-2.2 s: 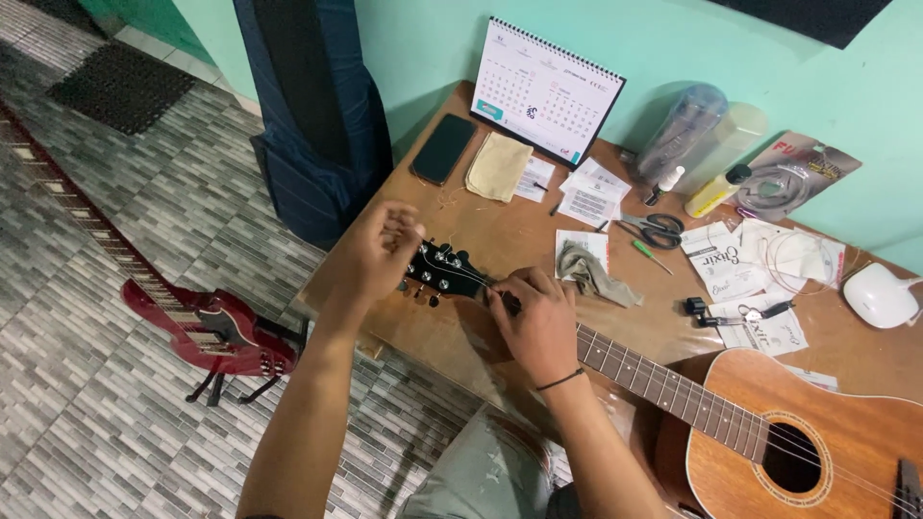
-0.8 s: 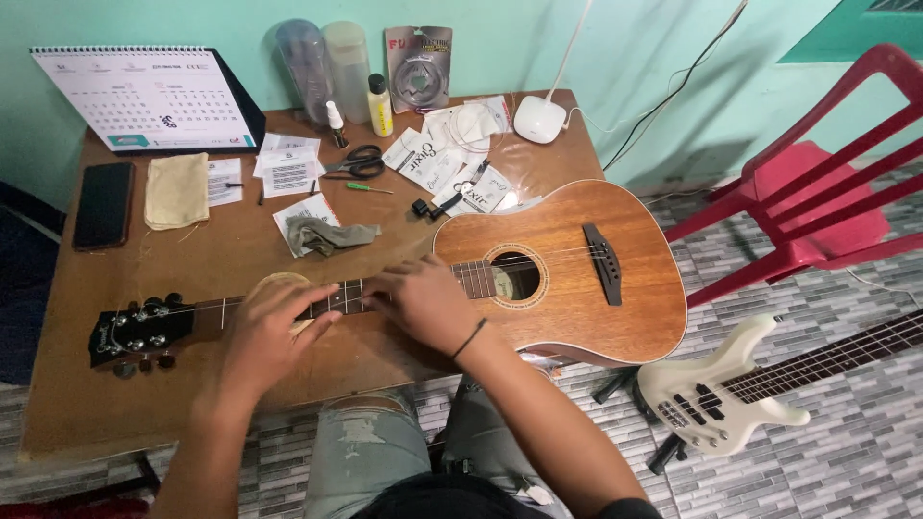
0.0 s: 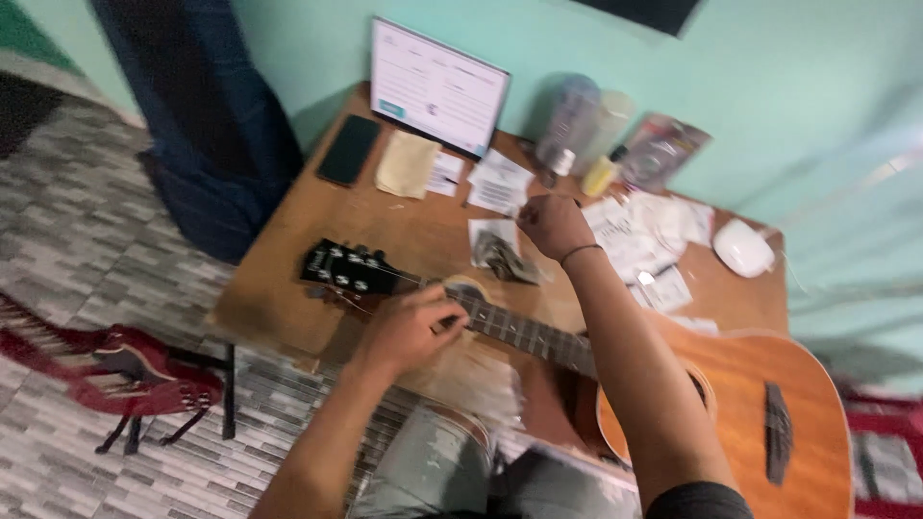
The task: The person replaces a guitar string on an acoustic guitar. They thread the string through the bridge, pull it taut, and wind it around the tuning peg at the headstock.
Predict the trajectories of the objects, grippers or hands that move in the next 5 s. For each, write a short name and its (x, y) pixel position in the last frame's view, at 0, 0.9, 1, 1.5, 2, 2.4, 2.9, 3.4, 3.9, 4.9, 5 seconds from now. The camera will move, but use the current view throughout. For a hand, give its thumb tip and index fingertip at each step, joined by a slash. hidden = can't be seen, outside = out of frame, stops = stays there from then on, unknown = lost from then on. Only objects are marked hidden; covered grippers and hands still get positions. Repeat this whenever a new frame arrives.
brown acoustic guitar: (594, 358) (594, 358) (605, 365) (574, 353) (560, 349) (586, 353) stops
thin metal guitar string: (534, 339) (548, 345) (550, 345) (526, 336) (522, 332) (580, 353) (508, 356) stops
small black bridge pin: hidden hidden hidden hidden (809, 429) (793, 430) (789, 430) (778, 421) (772, 415) stops
left hand: (464, 323)/(456, 320) (448, 304)/(445, 306) (448, 304)/(446, 303) (435, 290)/(434, 285) (431, 296)/(432, 285) (629, 382)/(658, 339) (737, 423)/(733, 414) (743, 417)/(730, 412) (754, 421)/(744, 415) (744, 417)/(734, 413) (745, 417)/(732, 412)
right hand: (524, 223)/(526, 221) (711, 299)/(710, 293) (804, 357)/(802, 357) (824, 435)/(815, 435) (815, 441)/(826, 440) (802, 438)/(809, 436) (805, 436)/(820, 425) (796, 428)/(811, 422) (787, 425)/(797, 420) stops

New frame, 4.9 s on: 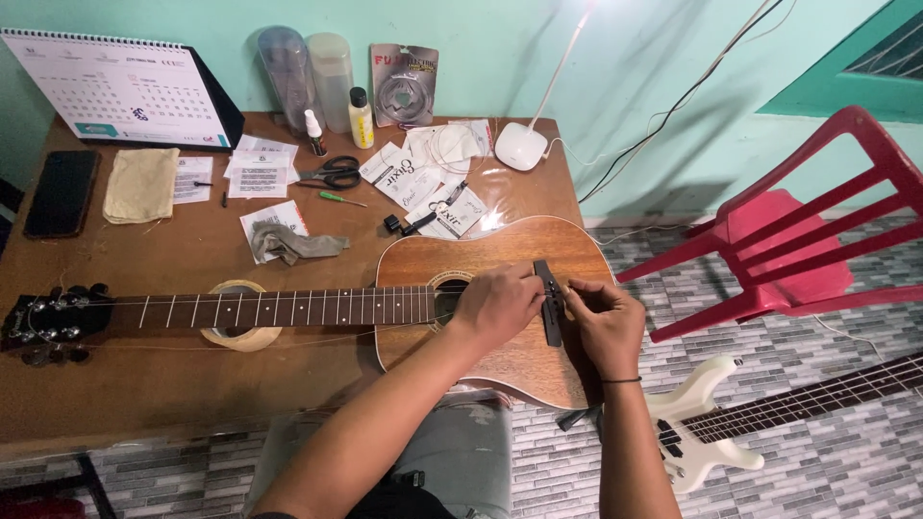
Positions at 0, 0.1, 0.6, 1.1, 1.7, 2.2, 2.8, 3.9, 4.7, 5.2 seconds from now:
thin metal guitar string: (310, 343) (310, 343) (312, 343) (313, 341) (314, 341) (314, 317) (265, 320) (262, 316) (283, 312) (289, 309)
left hand: (540, 300)/(533, 299) (541, 300)/(531, 300) (542, 294)/(530, 297) (541, 299)/(535, 296) (535, 302)/(532, 299) (429, 293)/(429, 295) (173, 314)/(182, 304) (16, 282)/(29, 280) outside/(5, 271) outside
right hand: (564, 290)/(573, 281) (564, 290)/(573, 281) (555, 294)/(564, 289) (559, 295)/(560, 291) (562, 301)/(568, 301) (550, 287)/(553, 285) (302, 304)/(306, 304) (152, 309)/(145, 309) (146, 299)/(148, 297) (146, 309)/(149, 308)

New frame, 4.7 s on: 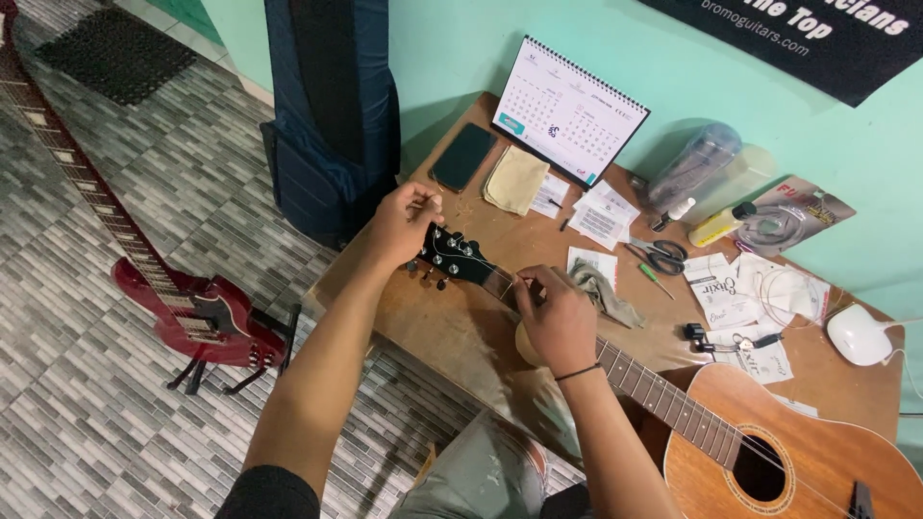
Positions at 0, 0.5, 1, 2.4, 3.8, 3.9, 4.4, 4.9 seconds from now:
thin metal guitar string: (613, 362) (611, 359) (611, 356) (601, 352) (609, 357) (609, 357) (604, 354) (590, 340)
left hand: (438, 199)/(438, 199) (428, 191)/(432, 192) (442, 210)/(439, 207) (442, 222)/(435, 226) (446, 205)/(444, 210) (442, 203)/(441, 209) (440, 212)/(438, 217) (433, 201)/(435, 204)
right hand: (520, 281)/(520, 280) (509, 286)/(508, 284) (488, 276)/(489, 275) (448, 259)/(452, 257) (515, 286)/(504, 282) (513, 294)/(503, 282) (489, 221)/(486, 214) (447, 211)/(443, 214)

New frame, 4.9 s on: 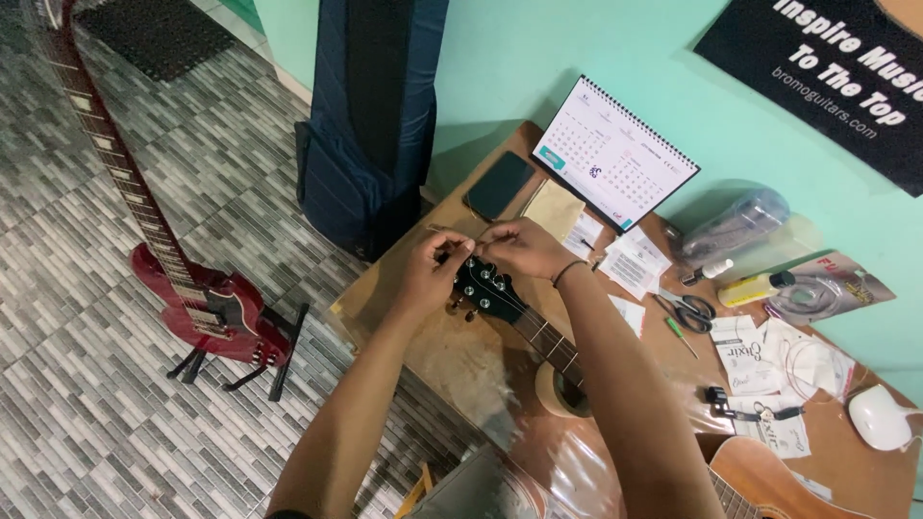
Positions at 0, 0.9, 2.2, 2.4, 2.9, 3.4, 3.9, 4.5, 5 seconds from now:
left hand: (470, 240)/(472, 242) (464, 280)/(476, 273) (477, 251)/(474, 252) (478, 247)/(476, 249) (475, 251)/(474, 251) (477, 253)/(475, 253) (475, 251)/(474, 251) (479, 256)/(479, 258) (475, 251)/(473, 252)

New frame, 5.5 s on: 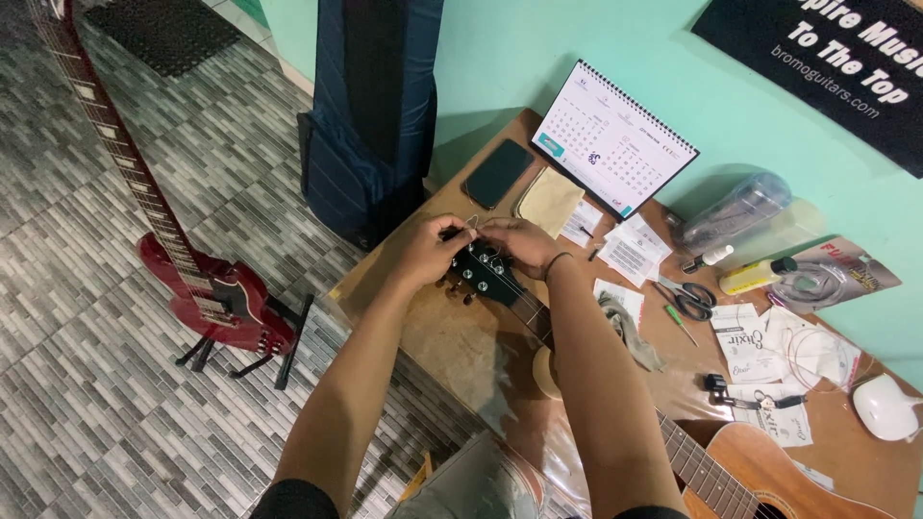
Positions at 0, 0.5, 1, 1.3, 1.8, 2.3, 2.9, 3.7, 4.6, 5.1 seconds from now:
right hand: (481, 229)/(477, 227) (478, 233)/(483, 243) (476, 237)/(475, 231) (484, 230)/(479, 225) (481, 233)/(484, 241) (474, 238)/(477, 238) (479, 232)/(485, 244) (492, 252)/(482, 243) (484, 236)/(483, 243) (483, 244)/(478, 236)

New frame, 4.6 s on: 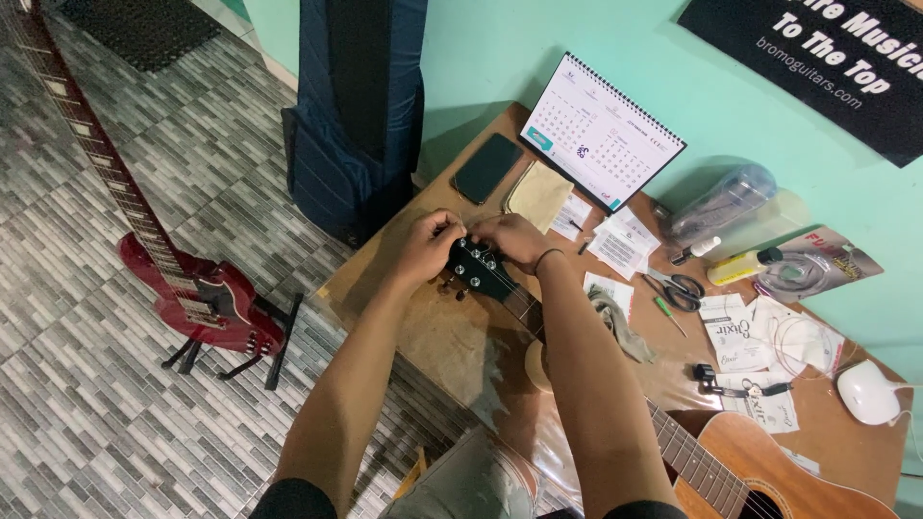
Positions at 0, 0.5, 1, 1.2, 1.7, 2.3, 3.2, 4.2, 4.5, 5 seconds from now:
thin metal guitar string: (606, 382) (607, 384) (605, 383) (605, 382) (607, 383) (605, 382) (636, 404) stops
left hand: (462, 229)/(463, 235) (463, 229)/(464, 235) (461, 229)/(463, 234) (463, 229)/(465, 233) (463, 227)/(464, 234) (463, 228)/(465, 233) (566, 378)/(567, 336) outside/(742, 496) outside/(731, 491) (473, 307)/(462, 297)
right hand: (476, 232)/(475, 238) (475, 239)/(469, 231) (469, 239)/(468, 232) (477, 245)/(473, 233) (472, 242)/(472, 241) (476, 237)/(474, 236) (602, 405)/(607, 373) outside outside (675, 423)/(680, 420)

